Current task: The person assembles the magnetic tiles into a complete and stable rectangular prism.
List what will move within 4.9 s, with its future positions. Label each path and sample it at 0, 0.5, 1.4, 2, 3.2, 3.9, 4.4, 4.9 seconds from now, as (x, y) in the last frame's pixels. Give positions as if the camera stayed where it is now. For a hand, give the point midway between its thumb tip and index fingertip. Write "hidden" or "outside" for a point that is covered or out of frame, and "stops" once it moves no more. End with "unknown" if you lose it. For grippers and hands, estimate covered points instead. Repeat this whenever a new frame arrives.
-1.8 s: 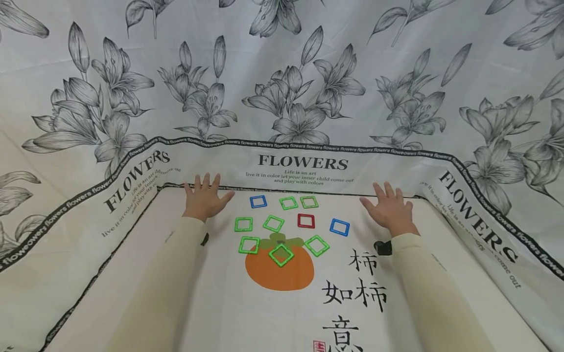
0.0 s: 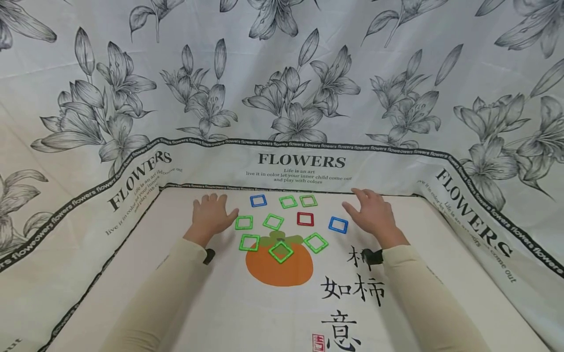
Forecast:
left hand: (240, 203) (247, 210) (260, 221) (269, 228) (287, 242) (295, 250) stops
right hand: (357, 195) (349, 200) (337, 211) (333, 219) (325, 234) (323, 241) stops

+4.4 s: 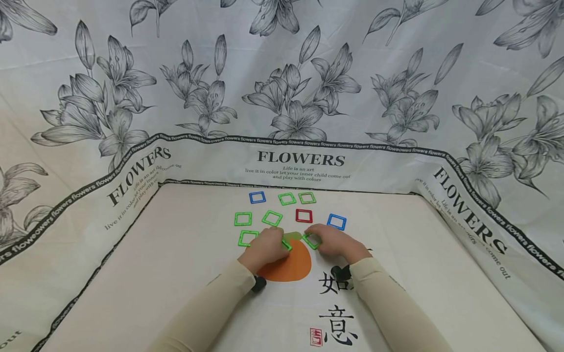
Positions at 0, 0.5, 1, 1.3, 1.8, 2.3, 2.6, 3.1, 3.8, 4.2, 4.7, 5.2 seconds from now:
green square magnetic tile: (313, 239) (313, 242) (312, 244) (310, 245) (306, 247) stops
right hand: (321, 239) (321, 242) (319, 245) (317, 247) (311, 247) stops

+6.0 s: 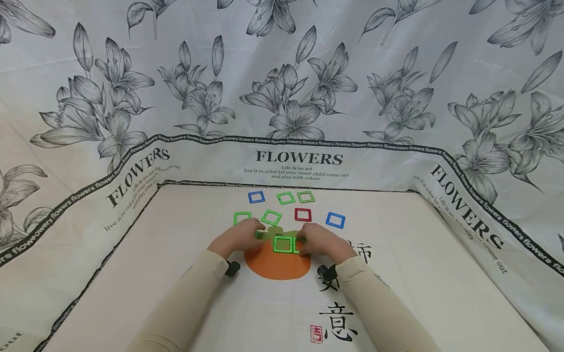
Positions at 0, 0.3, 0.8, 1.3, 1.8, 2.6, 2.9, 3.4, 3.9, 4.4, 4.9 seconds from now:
green square magnetic tile: (247, 236) (247, 236) (251, 238) (251, 239) (252, 238) (260, 236) (262, 236) (264, 237) (268, 237) (271, 239) (273, 238)

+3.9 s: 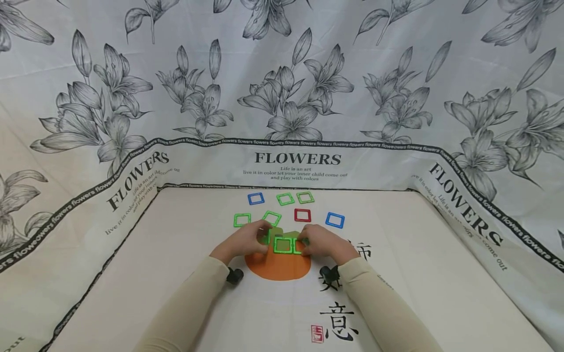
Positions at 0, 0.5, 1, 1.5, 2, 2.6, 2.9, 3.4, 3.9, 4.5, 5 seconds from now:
right hand: (307, 247) (307, 247) (307, 247) (307, 247) (307, 248) (306, 248) (304, 246) (298, 246) stops

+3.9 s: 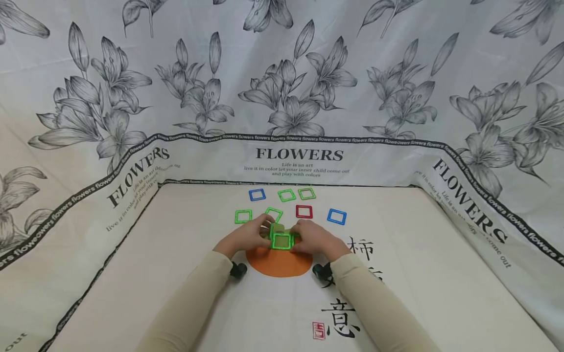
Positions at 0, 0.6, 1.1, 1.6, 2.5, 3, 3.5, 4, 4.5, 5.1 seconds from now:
right hand: (297, 242) (297, 242) (297, 243) (307, 232) (336, 218) (343, 217) (345, 217) (345, 220) stops

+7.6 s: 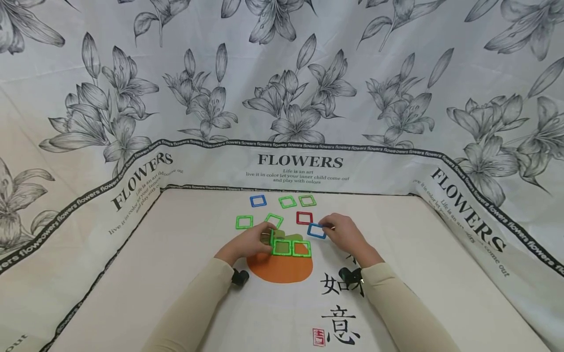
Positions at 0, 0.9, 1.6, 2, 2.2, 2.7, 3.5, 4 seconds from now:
blue square magnetic tile: (317, 231) (306, 238) (299, 245) (294, 248) (292, 249) (288, 251) stops
right hand: (329, 227) (318, 234) (310, 241) (306, 244) (303, 246) (300, 248) (297, 249) (295, 249)

